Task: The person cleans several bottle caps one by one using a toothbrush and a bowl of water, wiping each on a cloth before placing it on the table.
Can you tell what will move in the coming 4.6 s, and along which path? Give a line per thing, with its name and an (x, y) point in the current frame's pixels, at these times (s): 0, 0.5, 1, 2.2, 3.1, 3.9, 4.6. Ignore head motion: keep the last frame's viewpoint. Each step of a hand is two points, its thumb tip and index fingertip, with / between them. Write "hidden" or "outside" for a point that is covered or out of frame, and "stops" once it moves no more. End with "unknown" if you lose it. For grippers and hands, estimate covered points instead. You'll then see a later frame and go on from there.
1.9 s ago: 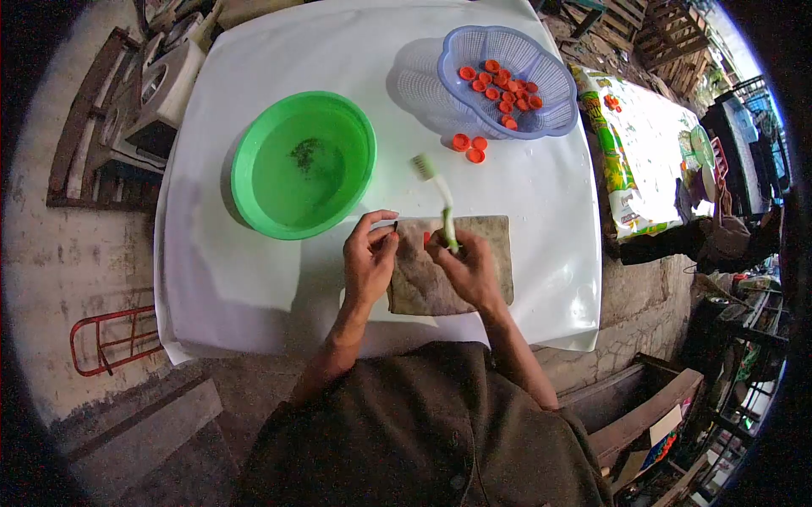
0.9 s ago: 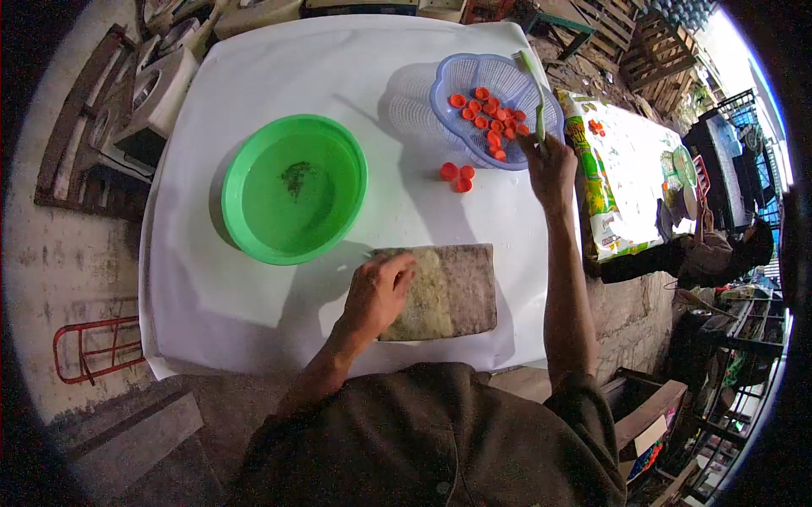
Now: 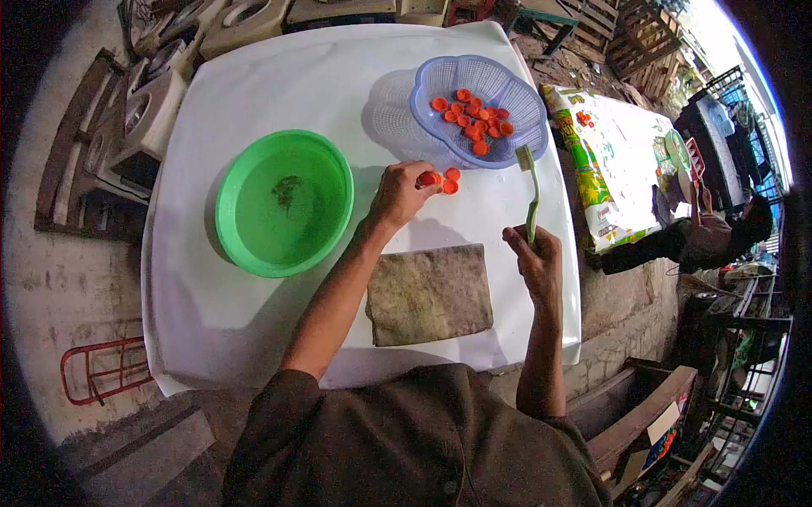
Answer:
green and white toothbrush: (534, 202) (517, 211) (508, 215) (425, 255) (318, 231) (337, 208) (410, 280)
orange bottle cap: (430, 177) (431, 181) (438, 171) (385, 256) (261, 284) (238, 263) (350, 278)
left hand: (439, 188)/(432, 174) (435, 191)/(421, 180) (437, 185)/(433, 161) (385, 269)/(367, 227) (269, 303)/(236, 270) (248, 286)/(224, 246) (357, 296)/(347, 265)
right hand: (506, 230)/(509, 243) (494, 245)/(497, 256) (486, 248)/(490, 258) (464, 299)/(461, 285) (349, 241)/(343, 229) (370, 259)/(367, 246) (425, 300)/(442, 316)

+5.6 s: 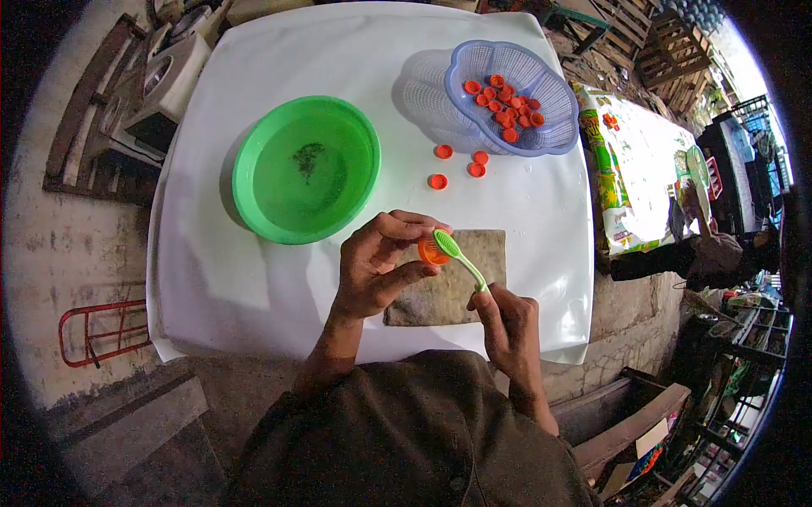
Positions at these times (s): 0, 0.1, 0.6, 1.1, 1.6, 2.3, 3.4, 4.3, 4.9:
green and white toothbrush: (466, 262) (463, 267) (472, 268) (476, 263) (476, 263) (482, 266) (496, 264) (465, 262) (462, 255)
left hand: (437, 275)/(420, 231) (436, 276)/(418, 229) (442, 279)/(422, 229) (441, 275)/(432, 236) (444, 274)/(431, 242) (447, 278)/(428, 223) (421, 261)/(416, 221) (423, 246)/(423, 237) (428, 244)/(430, 232)
right hand: (475, 294)/(482, 316) (473, 296)/(483, 318) (480, 298)/(486, 318) (486, 296)/(489, 317) (487, 297)/(491, 316) (489, 296)/(504, 316) (508, 291)/(515, 303) (473, 291)/(480, 302) (472, 284)/(478, 298)

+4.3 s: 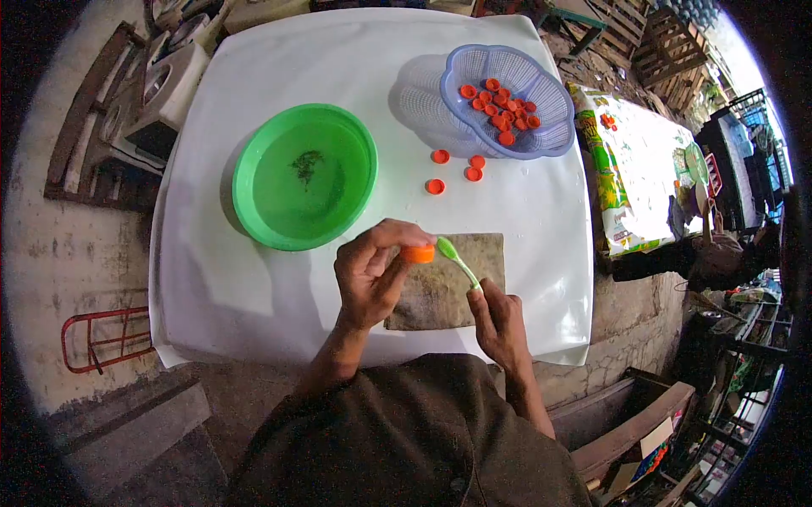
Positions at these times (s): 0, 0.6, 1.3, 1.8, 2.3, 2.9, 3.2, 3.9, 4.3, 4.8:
green and white toothbrush: (463, 266) (459, 259) (470, 257) (456, 276) (456, 283) (460, 240) (466, 226) (444, 238) (453, 234) (457, 234)
orange bottle cap: (417, 252) (417, 246) (415, 250) (420, 261) (422, 285) (435, 281) (441, 259) (426, 263) (434, 256) (439, 258)
left hand: (419, 251)/(419, 242) (424, 249)/(425, 237) (418, 248)/(404, 228) (414, 260)/(409, 244) (418, 281)/(412, 253) (428, 280)/(432, 269) (391, 256)/(386, 237) (412, 260)/(409, 242) (423, 257)/(417, 239) (425, 262)/(430, 243)
right hand: (471, 294)/(479, 305) (469, 287)/(476, 301) (475, 282)/(481, 296) (465, 297)/(473, 312) (463, 308)/(469, 324) (433, 288)/(436, 271) (436, 268)/(442, 252) (428, 275)/(433, 258) (436, 269)/(440, 253) (441, 270)/(446, 254)

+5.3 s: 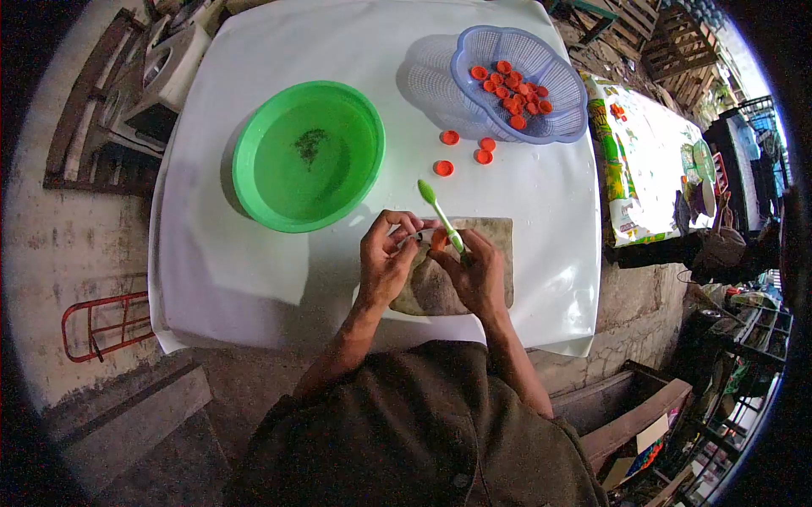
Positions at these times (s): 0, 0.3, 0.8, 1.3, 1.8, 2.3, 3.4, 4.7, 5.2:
green and white toothbrush: (444, 221) (473, 204) (508, 218) (495, 215) (456, 227) (472, 223) (422, 276) (557, 174) (569, 97)
orange bottle cap: (439, 238) (449, 230) (456, 257) (452, 260) (462, 256) (456, 247) (446, 278) (520, 200) (547, 104)
left hand: (414, 240)/(414, 228) (408, 237)/(407, 226) (418, 249)/(417, 236) (444, 276)/(436, 240) (416, 257)/(418, 236) (420, 255)/(418, 242) (414, 255)/(413, 243) (429, 249)/(423, 235) (429, 235)/(421, 223)
right hand: (440, 256)/(445, 234) (447, 241)/(454, 224) (461, 272)/(457, 240) (460, 272)/(450, 246) (462, 265)/(472, 248) (462, 263)/(471, 243) (448, 297)/(444, 279) (521, 204)/(520, 198) (540, 113)/(554, 116)

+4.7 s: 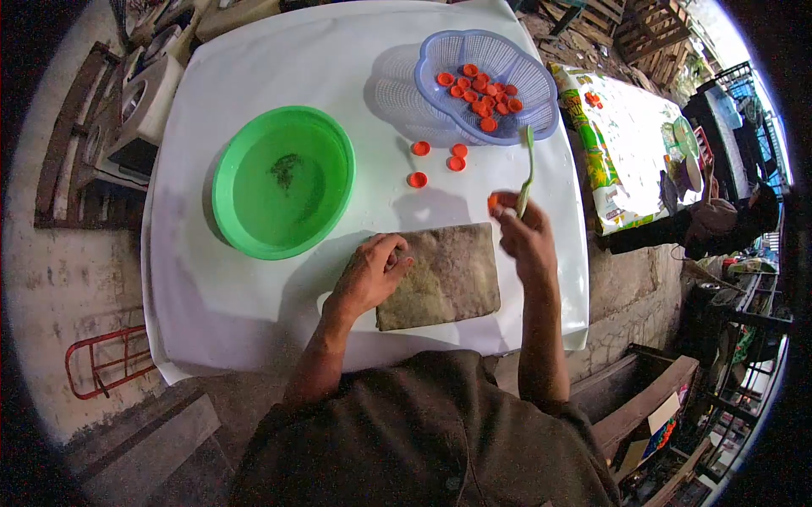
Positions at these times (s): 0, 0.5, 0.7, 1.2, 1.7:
green and white toothbrush: (529, 174) (535, 93) (520, 124) (342, 186) (329, 208)
orange bottle cap: (494, 204) (514, 103) hidden hidden hidden
red-orange bottle cap: (416, 180) (416, 180) (416, 180) (360, 202) (289, 233)
left hand: (409, 262)/(402, 249) (408, 248)/(400, 237) (420, 200)/(408, 182) (424, 196)/(413, 184) (301, 248)/(286, 219)
right hand: (495, 209)/(495, 202) (507, 113)/(522, 115) (500, 150)/(503, 151) (392, 212)/(386, 191) (355, 212)/(355, 200)

